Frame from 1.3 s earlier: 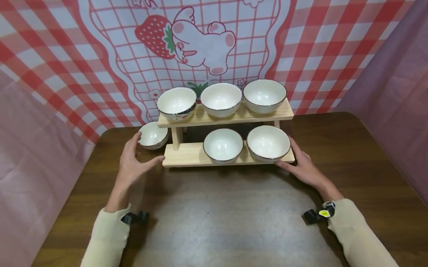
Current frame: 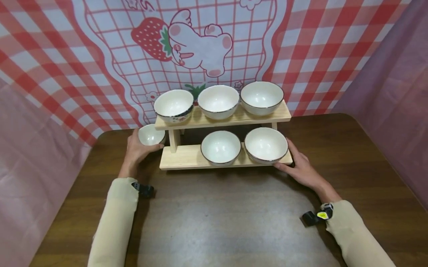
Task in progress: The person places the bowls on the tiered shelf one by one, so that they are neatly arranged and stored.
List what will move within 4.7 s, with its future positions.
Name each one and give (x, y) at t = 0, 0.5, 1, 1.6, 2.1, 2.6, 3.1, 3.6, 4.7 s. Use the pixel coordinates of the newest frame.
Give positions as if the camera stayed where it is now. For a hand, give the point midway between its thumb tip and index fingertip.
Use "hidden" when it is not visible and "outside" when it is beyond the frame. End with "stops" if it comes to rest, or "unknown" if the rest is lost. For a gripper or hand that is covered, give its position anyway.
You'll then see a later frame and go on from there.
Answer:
white ceramic bowl with dark rim: (152, 136) (151, 136) (152, 136) (151, 135) (147, 137) (144, 139) (144, 141) (146, 146) (172, 149)
left hand: (157, 137) (154, 135) (158, 136) (157, 135) (152, 137) (148, 139) (146, 141) (149, 146) (175, 148)

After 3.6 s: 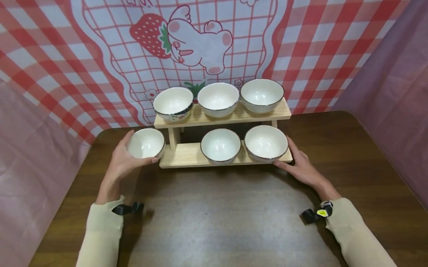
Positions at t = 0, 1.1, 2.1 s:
white ceramic bowl with dark rim: (146, 145) (172, 148) (176, 147)
left hand: (148, 144) (175, 147) (179, 146)

